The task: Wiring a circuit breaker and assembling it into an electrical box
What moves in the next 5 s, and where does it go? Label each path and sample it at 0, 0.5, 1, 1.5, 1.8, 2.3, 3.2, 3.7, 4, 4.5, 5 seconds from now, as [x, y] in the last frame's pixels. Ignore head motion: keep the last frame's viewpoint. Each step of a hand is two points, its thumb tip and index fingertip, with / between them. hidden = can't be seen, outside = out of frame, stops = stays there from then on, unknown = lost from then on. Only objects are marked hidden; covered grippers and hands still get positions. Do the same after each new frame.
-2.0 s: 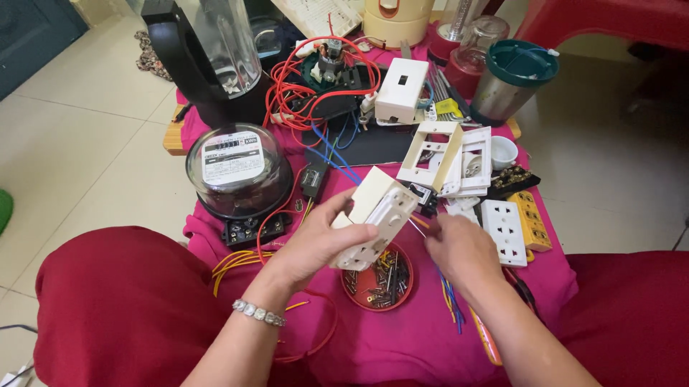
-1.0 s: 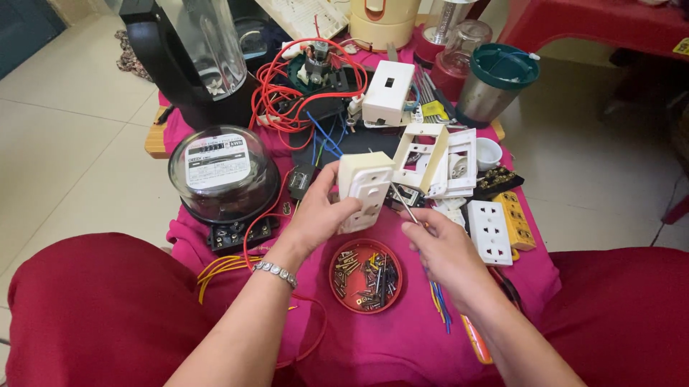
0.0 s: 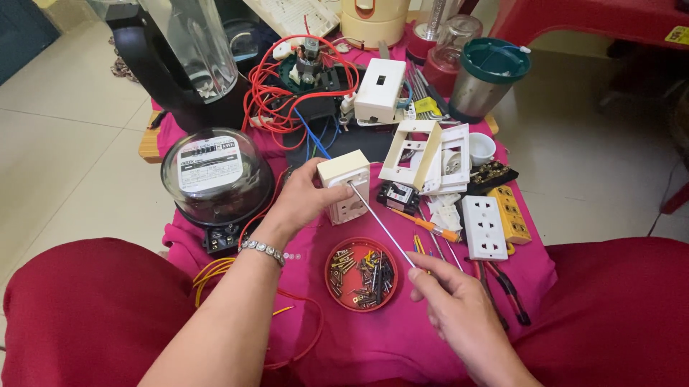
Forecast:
long red-handled screwdriver: [418, 271] [402, 279] [404, 279] [408, 278] [399, 284] [408, 275] stops
right hand: [416, 276]/[410, 260] [414, 270]/[381, 256] [401, 281]/[386, 261] [422, 279]/[398, 277] [403, 285]/[381, 257] [424, 281]/[398, 281] [407, 285]/[398, 264] [416, 281]/[400, 265] [405, 287]/[404, 262] [419, 278]/[401, 269] [424, 277]/[401, 272]

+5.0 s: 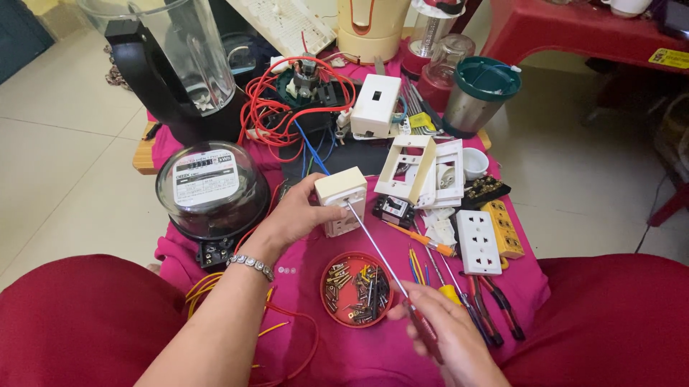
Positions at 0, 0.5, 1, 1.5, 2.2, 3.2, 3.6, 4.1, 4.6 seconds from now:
long red-handled screwdriver: [402, 289] [404, 292] [408, 290] [405, 289] [399, 294] [396, 306] [394, 308] stops
right hand: [419, 290]/[396, 285] [409, 299]/[396, 283] [407, 299]/[402, 278] [409, 288]/[395, 279] [394, 304]/[389, 278] [385, 294]/[379, 299] [382, 286]/[372, 286] stops

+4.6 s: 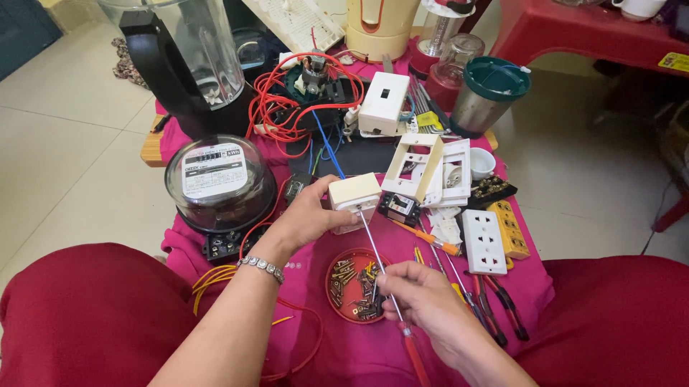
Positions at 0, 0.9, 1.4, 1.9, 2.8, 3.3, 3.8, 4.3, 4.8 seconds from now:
long red-handled screwdriver: [396, 306] [396, 310] [404, 309] [405, 312] [411, 315] [409, 312] [401, 317] [392, 323] [398, 320]
right hand: [385, 280]/[377, 280] [386, 275]/[374, 271] [387, 271]/[379, 267] [382, 269]/[374, 266] [385, 267]/[378, 260] [389, 264]/[372, 260] [381, 262]/[369, 261] [376, 262]/[364, 261] [373, 256]/[362, 260]

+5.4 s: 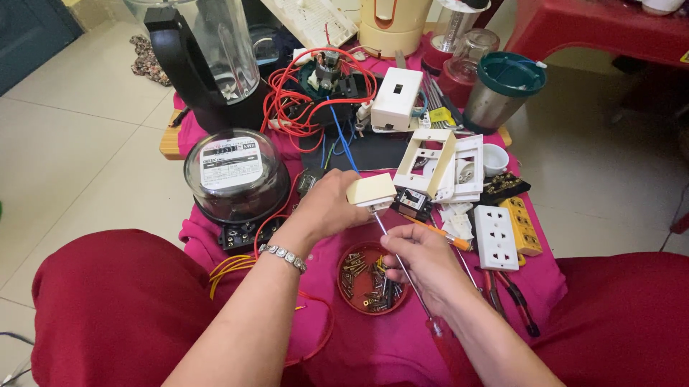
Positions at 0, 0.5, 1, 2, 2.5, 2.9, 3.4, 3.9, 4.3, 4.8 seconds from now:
long red-handled screwdriver: [423, 303] [417, 304] [421, 306] [421, 311] [410, 300] [406, 295] [403, 296] stops
right hand: [385, 238]/[384, 237] [377, 232]/[377, 231] [380, 226]/[377, 226] [381, 216]/[377, 221] [377, 215]/[380, 232] [370, 217]/[378, 226] [370, 214]/[374, 222] stops

